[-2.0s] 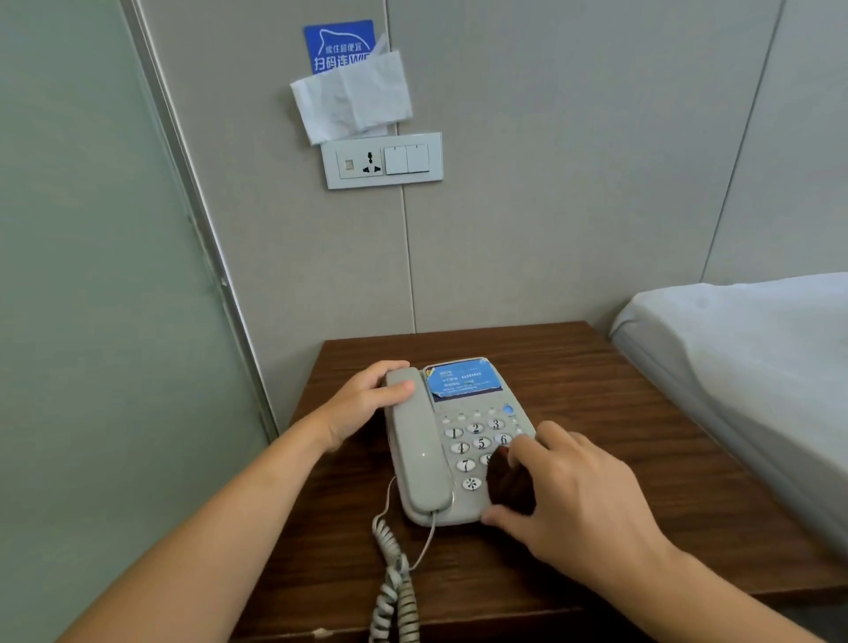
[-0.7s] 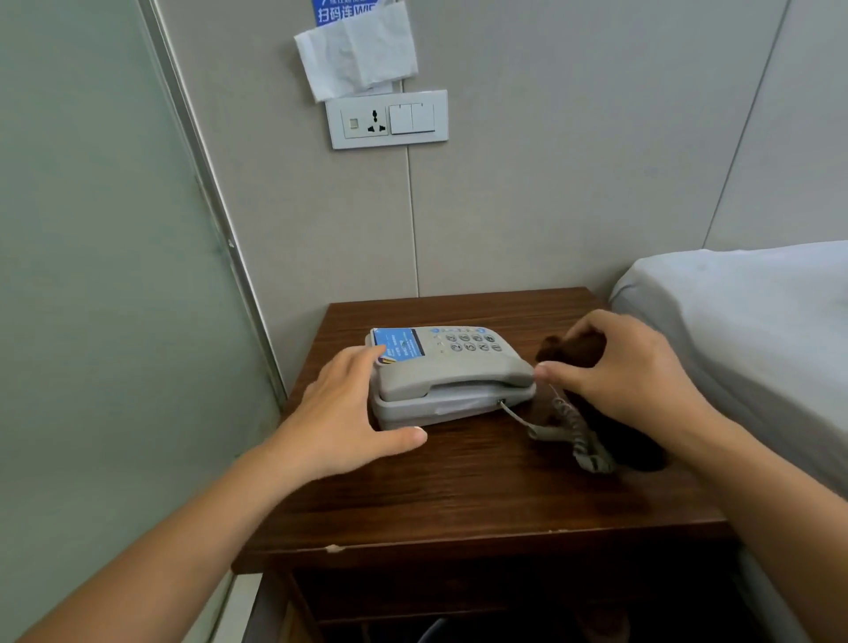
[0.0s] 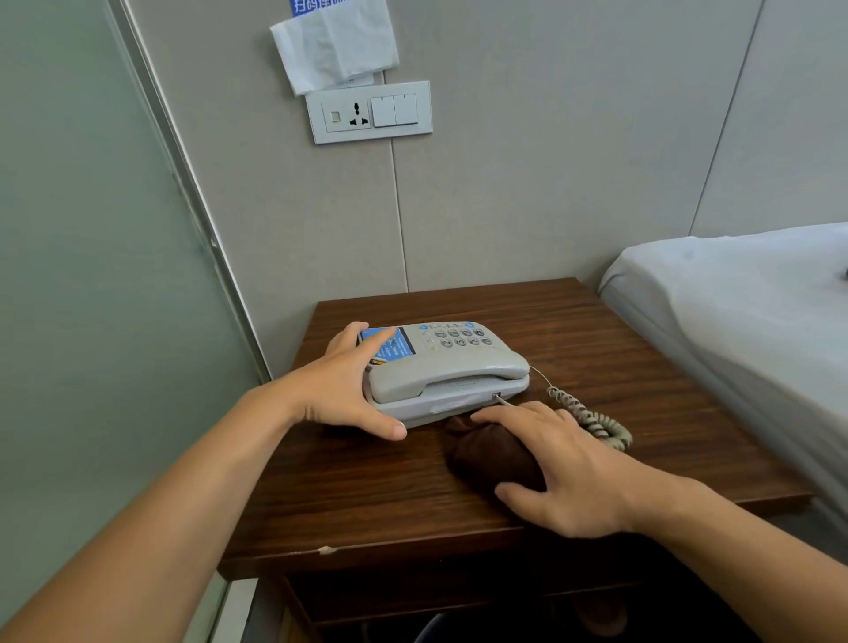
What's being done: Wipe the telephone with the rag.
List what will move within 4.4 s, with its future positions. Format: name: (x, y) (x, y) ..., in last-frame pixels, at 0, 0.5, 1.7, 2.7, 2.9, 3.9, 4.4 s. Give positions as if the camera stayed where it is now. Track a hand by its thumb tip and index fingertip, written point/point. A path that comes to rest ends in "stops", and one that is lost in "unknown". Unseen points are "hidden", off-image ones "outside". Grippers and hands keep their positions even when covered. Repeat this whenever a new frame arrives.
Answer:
dark brown rag: (490, 453) (475, 440) (451, 446) (473, 433) (482, 417) (533, 377) (550, 332)
left hand: (402, 432)/(392, 325) (419, 445)/(415, 350) (421, 439)/(413, 350) (431, 434)/(413, 349) (430, 435)/(412, 350) (343, 417)/(384, 357) (427, 424)/(423, 354)
right hand: (495, 494)/(469, 415) (462, 464)/(470, 419) (449, 471)/(462, 441) (468, 453)/(463, 426) (483, 439)/(482, 408) (525, 386)/(527, 360) (541, 328)/(546, 301)

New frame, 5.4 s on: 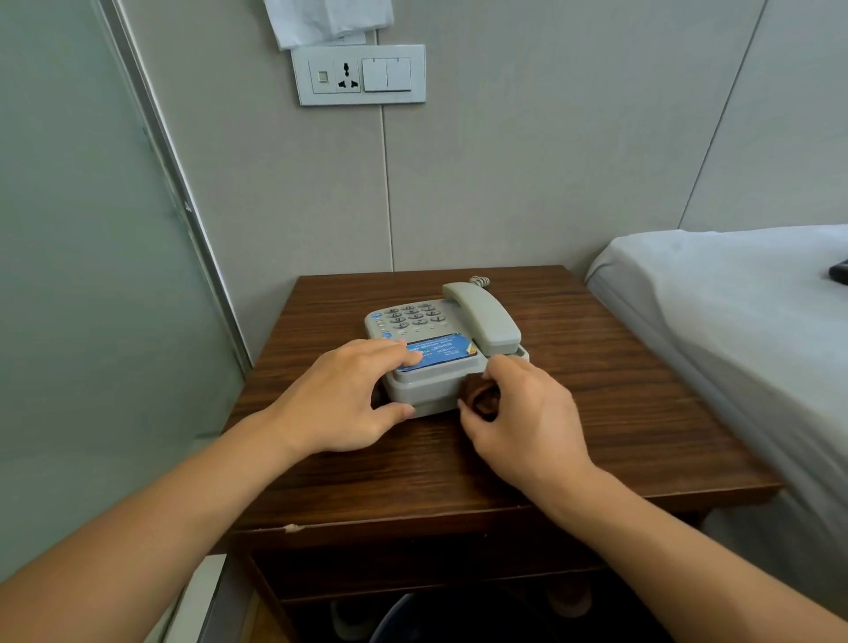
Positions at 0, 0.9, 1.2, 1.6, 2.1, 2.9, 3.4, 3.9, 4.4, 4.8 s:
gray corded telephone: (441, 347) (442, 344) (442, 343) (443, 342) (444, 342) (463, 312) (448, 305) (445, 355) (451, 370) (448, 368)
dark brown rag: (482, 395) (504, 391) (535, 377) (545, 370) (550, 369) (539, 362) (536, 336) (516, 329) (504, 321) (487, 327)
left hand: (414, 407)/(420, 344) (420, 403)/(423, 342) (419, 403)/(423, 342) (422, 403)/(425, 341) (418, 406)/(422, 348) (486, 372)/(449, 245) (472, 348)/(410, 252) (422, 350)/(399, 344) (447, 390)/(397, 293) (479, 450)/(406, 275)
right hand: (460, 408)/(488, 401) (487, 405)/(504, 388) (522, 387)/(536, 369) (533, 378)/(544, 359) (538, 381)/(517, 366) (509, 348)/(503, 296) (514, 313)/(527, 283) (496, 326)/(511, 306) (482, 329)/(487, 299) (484, 337)/(476, 306)

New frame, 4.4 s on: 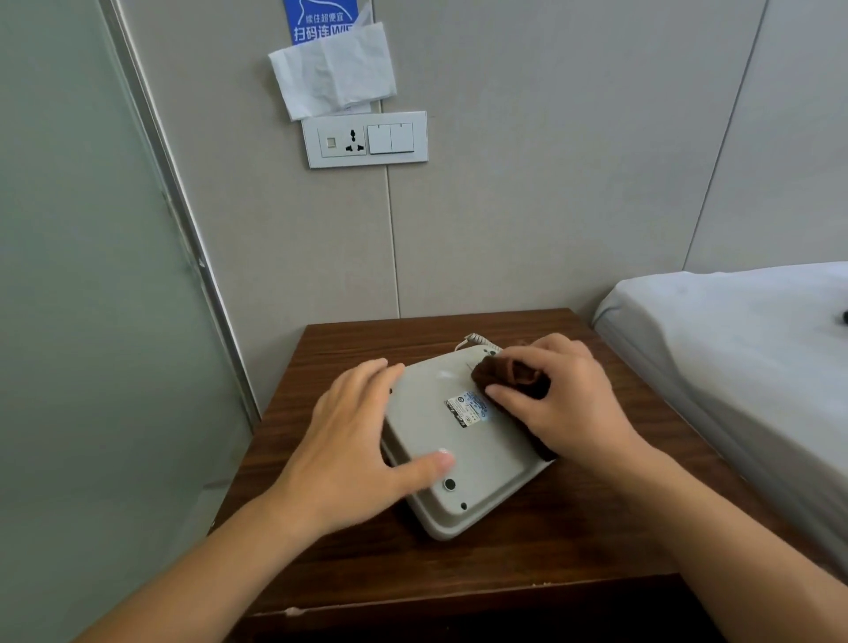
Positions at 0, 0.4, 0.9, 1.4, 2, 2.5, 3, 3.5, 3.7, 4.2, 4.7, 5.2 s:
gray corded telephone: (457, 435) (452, 434) (461, 427) (460, 431) (463, 429) (461, 438) (446, 435) (466, 449) (465, 458) (464, 458) (475, 390) (450, 383)
dark brown rag: (510, 379) (493, 385) (459, 359) (465, 362) (536, 357) (556, 435) (489, 469) (564, 431) (566, 440) (552, 458) (540, 408) (551, 404)
left hand: (454, 458)/(402, 354) (488, 526)/(410, 338) (481, 519)/(428, 360) (482, 521)/(428, 381) (479, 523)/(422, 357) (486, 522)/(427, 353) (484, 528)/(421, 352) (470, 509)/(420, 357) (441, 404)/(416, 361) (448, 444)/(444, 403) (450, 411)/(429, 309) (403, 416)/(401, 336)
right hand: (488, 389)/(492, 357) (491, 395)/(481, 363) (456, 360)/(440, 343) (459, 360)/(446, 347) (527, 361)/(518, 342) (548, 446)/(526, 423) (491, 488)/(466, 465) (547, 441)/(533, 418) (552, 460)/(530, 418) (545, 473)/(517, 428) (537, 444)/(534, 386) (552, 431)/(550, 389)

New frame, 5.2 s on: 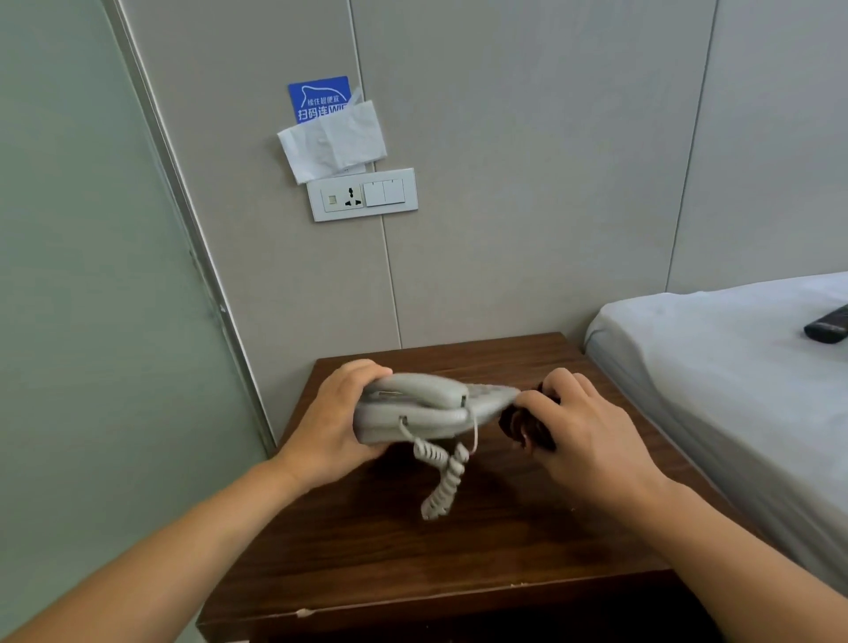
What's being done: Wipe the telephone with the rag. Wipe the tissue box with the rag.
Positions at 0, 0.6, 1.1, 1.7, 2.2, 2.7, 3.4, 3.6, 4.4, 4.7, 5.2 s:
gray corded telephone: (431, 408) (407, 443) (393, 450) (327, 409) (332, 373) (330, 365) (335, 375) stops
dark brown rag: (526, 423) (494, 444) (481, 442) (374, 426) (374, 385) (415, 377) (806, 386) outside outside outside hidden
left hand: (397, 439)/(391, 369) (340, 456)/(360, 397) (396, 482)/(357, 414) (295, 484)/(284, 385) (307, 423)/(287, 355) (367, 396)/(356, 326) (693, 395)/(701, 322) (772, 389)/(792, 317) outside outside outside
right hand: (529, 448)/(524, 409) (475, 471)/(469, 433) (467, 475)/(466, 438) (353, 454)/(365, 425) (354, 395)/(365, 380) (395, 378)/(403, 364) (770, 379)/(779, 349) outside outside outside unknown

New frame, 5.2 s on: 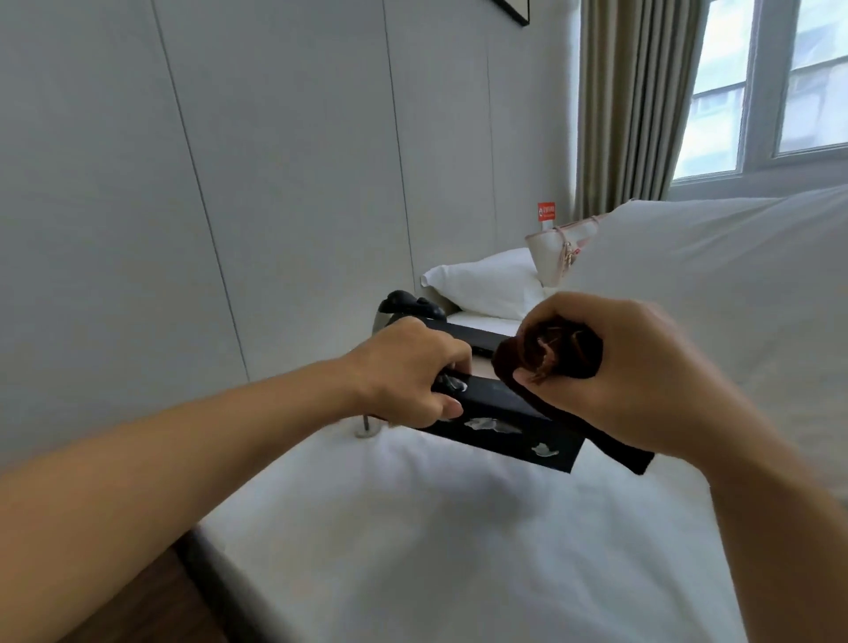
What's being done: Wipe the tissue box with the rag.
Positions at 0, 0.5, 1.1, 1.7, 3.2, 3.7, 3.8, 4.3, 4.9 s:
dark brown rag: (556, 361) (44, 536) outside outside outside outside outside outside outside
black patterned tissue box: (484, 400) outside outside outside outside outside outside outside outside
left hand: (457, 409)/(463, 378) outside outside unknown
right hand: (520, 381)/(522, 349) (13, 570)/outside outside outside outside outside outside outside outside

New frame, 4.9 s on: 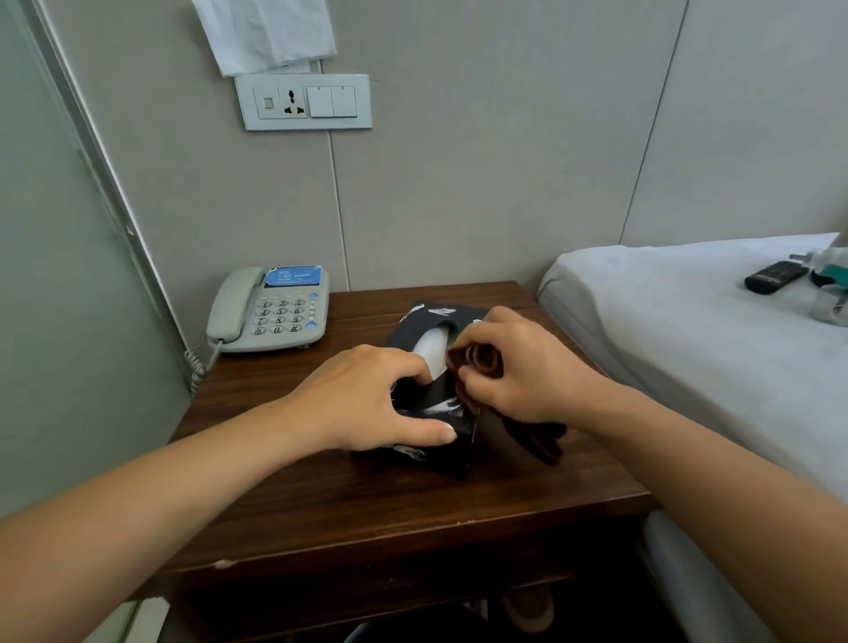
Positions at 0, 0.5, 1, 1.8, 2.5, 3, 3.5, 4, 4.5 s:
dark brown rag: (481, 369) (475, 397) (493, 367) (501, 358) (493, 376) (491, 363) (492, 363) (506, 368) (500, 370)
black patterned tissue box: (429, 384) (428, 375) (436, 370) (436, 367) (416, 376) (427, 371) (417, 367) (421, 376) (426, 375)
left hand: (455, 432)/(430, 392) (452, 429)/(431, 399) (483, 418)/(440, 395) (382, 432)/(443, 367) (436, 460)/(455, 371) (465, 451)/(469, 369) (494, 444)/(474, 362) (418, 407)/(441, 362) (436, 400)/(454, 361)
right hand: (460, 372)/(453, 353) (451, 406)/(438, 389) (473, 372)/(466, 346) (475, 371)/(495, 343) (474, 379)/(470, 360) (474, 364)/(472, 344) (477, 363)/(481, 343) (500, 384)/(506, 351) (500, 349)/(488, 348)

